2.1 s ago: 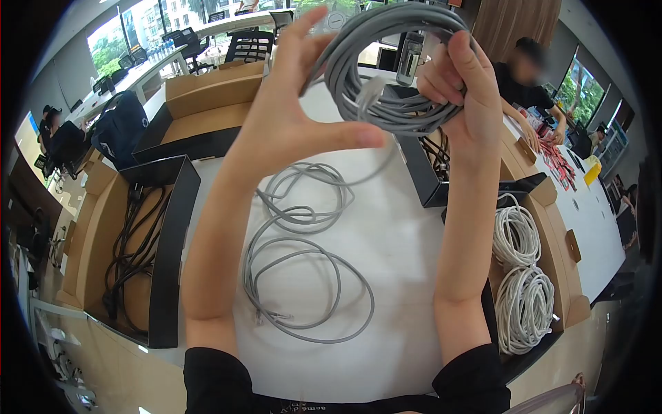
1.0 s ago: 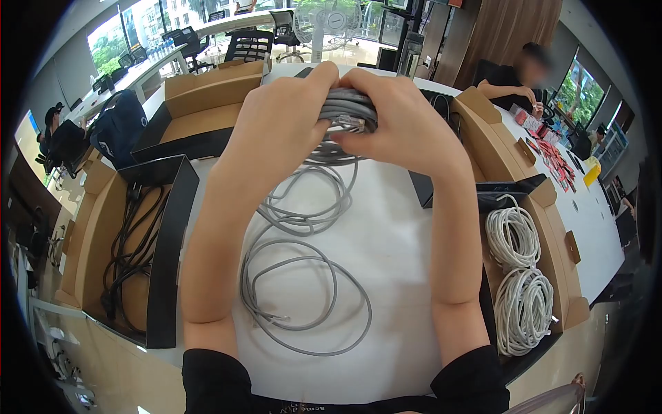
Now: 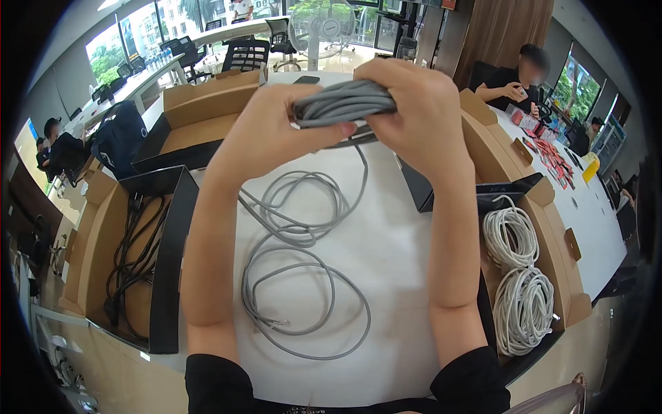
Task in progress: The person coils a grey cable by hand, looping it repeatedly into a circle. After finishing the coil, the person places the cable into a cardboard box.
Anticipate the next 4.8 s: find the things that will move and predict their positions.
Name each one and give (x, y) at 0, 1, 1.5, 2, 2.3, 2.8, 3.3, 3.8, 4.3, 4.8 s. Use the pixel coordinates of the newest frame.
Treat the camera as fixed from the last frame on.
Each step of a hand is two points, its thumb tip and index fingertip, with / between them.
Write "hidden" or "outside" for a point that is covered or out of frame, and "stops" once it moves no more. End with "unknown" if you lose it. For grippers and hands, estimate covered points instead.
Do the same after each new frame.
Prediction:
long grey network cable: (343, 109) (339, 65) (284, 76) (302, 97) (358, 63) (289, 76) (293, 102) (321, 132) (328, 83) (316, 146)
left hand: (351, 134)/(338, 123) (322, 82)/(335, 77) (267, 73)/(273, 81) (271, 73)/(272, 68) (338, 82)/(339, 74) (281, 77)/(282, 82) (264, 76)/(261, 65) (309, 112)/(296, 38) (303, 60)/(305, 67) (313, 119)/(309, 76)
right hand: (373, 100)/(364, 76) (368, 66)/(369, 60) (288, 112)/(297, 98) (306, 110)/(308, 88) (387, 54)/(400, 73) (284, 101)/(296, 102) (301, 126)/(313, 64) (331, 111)/(330, 101) (363, 71)/(368, 61) (327, 138)/(313, 70)

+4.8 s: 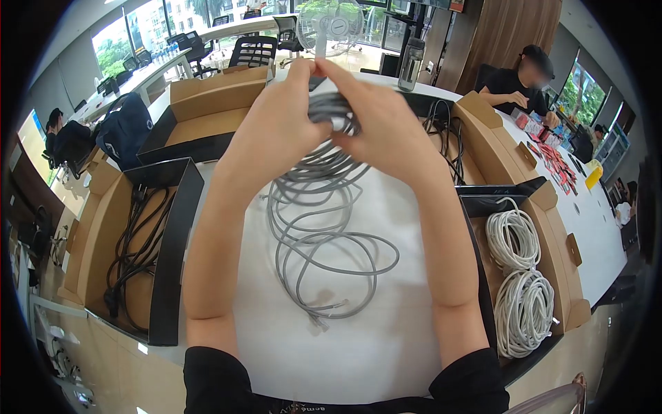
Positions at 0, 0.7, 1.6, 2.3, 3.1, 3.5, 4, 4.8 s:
long grey network cable: (326, 140) (374, 89) (330, 126) (379, 73) (342, 71) (345, 114) (361, 93) (332, 79)
left hand: (324, 114)/(321, 71) (360, 99)/(332, 56) (318, 98)/(314, 85) (366, 83)/(341, 54) (328, 61)/(337, 59) (333, 100)/(341, 88) (369, 81)/(338, 45) (325, 68)/(316, 69)
right hand: (336, 133)/(325, 65) (391, 62)/(390, 73) (337, 105)/(342, 88) (404, 61)/(412, 57) (370, 69)/(409, 31) (357, 88)/(382, 61) (377, 64)/(387, 66) (353, 77)/(384, 43)

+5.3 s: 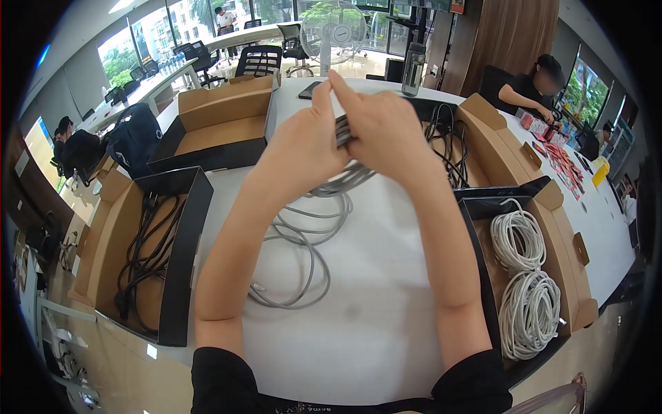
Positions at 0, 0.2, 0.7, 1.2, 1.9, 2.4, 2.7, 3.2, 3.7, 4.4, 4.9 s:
long grey network cable: (343, 155) (376, 128) (341, 111) (343, 138) (347, 104) (348, 118) (349, 111) (355, 89) (345, 144) (359, 113) (341, 135)
left hand: (348, 148)/(326, 94) (387, 141)/(351, 67) (341, 100)/(330, 92) (340, 128)/(335, 99) (335, 91)/(331, 83) (329, 128)/(331, 97) (340, 114)/(333, 67) (368, 108)/(322, 45) (350, 142)/(343, 89) (351, 115)/(341, 103) (332, 139)/(334, 119)
right hand: (363, 136)/(336, 82) (391, 100)/(373, 67) (347, 90)/(369, 62) (359, 109)/(348, 89) (353, 82)/(373, 57) (350, 118)/(355, 101) (353, 104)/(353, 93) (376, 70)/(377, 75) (352, 126)/(344, 84) (370, 86)/(374, 78) (350, 140)/(336, 109)

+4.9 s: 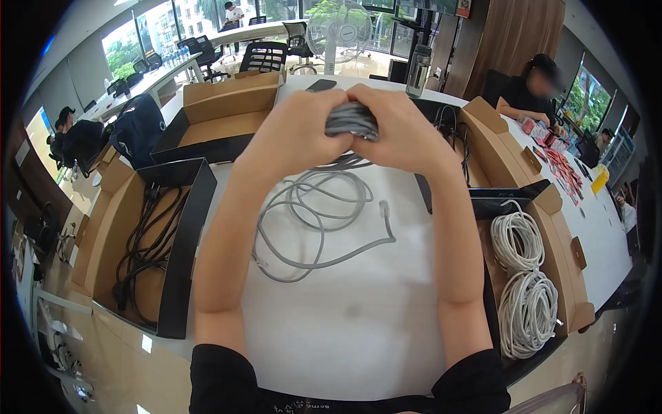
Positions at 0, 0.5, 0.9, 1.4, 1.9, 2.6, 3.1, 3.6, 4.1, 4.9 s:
long grey network cable: (352, 129) (392, 96) (334, 105) (377, 120) (327, 106) (260, 66) (306, 80) (316, 85) (354, 80) (363, 83)
left hand: (343, 133)/(345, 113) (374, 98)/(349, 67) (323, 90)/(314, 61) (370, 109)/(346, 55) (311, 78)/(301, 62) (240, 63)/(233, 74) (292, 68)/(285, 76) (292, 61)/(285, 64) (339, 78)/(335, 75) (346, 80)/(345, 87)
right hand: (360, 135)/(348, 104) (407, 73)/(410, 69) (347, 98)/(362, 81) (390, 96)/(382, 65) (333, 89)/(348, 76) (325, 86)/(339, 67) (348, 69)/(321, 79) (332, 117)/(332, 96) (378, 75)/(401, 42) (463, 61)/(439, 58)

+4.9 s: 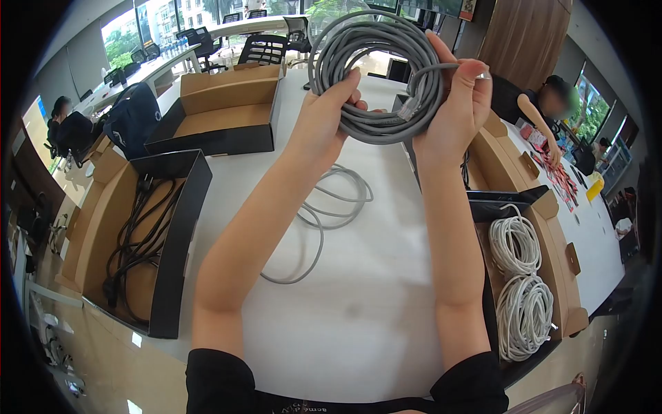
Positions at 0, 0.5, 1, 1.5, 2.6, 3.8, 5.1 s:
long grey network cable: (376, 78) (370, 81) (358, 126) (327, 118) (351, 141) (299, 158) (256, 113)
left hand: (357, 73)/(357, 81) (369, 94)/(363, 90) (363, 107)/(352, 82) (335, 97)/(318, 87) (357, 139)/(358, 112) (347, 114)/(342, 97) (249, 104)/(234, 112)
right hand: (481, 64)/(456, 59) (461, 56)/(433, 65) (424, 55)/(395, 66) (385, 68)/(407, 44) (367, 158)/(367, 153) (359, 125)/(358, 119) (328, 161)/(336, 154)

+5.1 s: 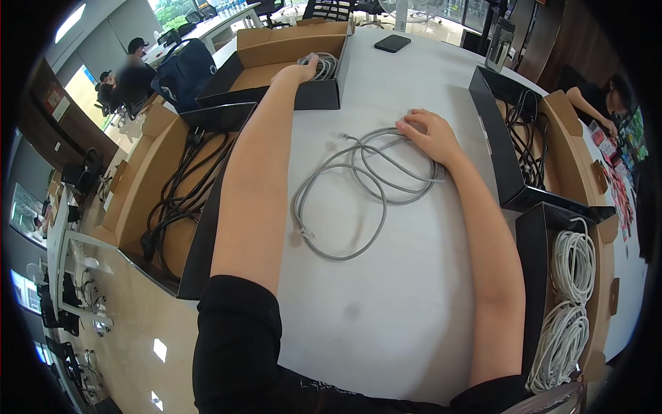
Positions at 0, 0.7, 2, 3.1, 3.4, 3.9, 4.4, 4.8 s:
short grey network cable: (370, 186) (370, 184) (383, 163) (384, 152) (383, 148) (383, 147) (390, 153) (388, 151)
left hand: (314, 58)/(297, 66) (370, 54)/(362, 55) (374, 83)/(393, 110) (365, 88)/(372, 85) (358, 84)/(364, 80) (358, 79)/(373, 83) (382, 93)/(391, 112) (387, 115)/(387, 112)
right hand: (401, 127)/(410, 121) (403, 133)/(407, 124) (419, 120)/(425, 121) (439, 100)/(434, 105) (436, 100)/(429, 110) (431, 104)/(428, 113) (438, 99)/(435, 108) (442, 94)/(434, 103)

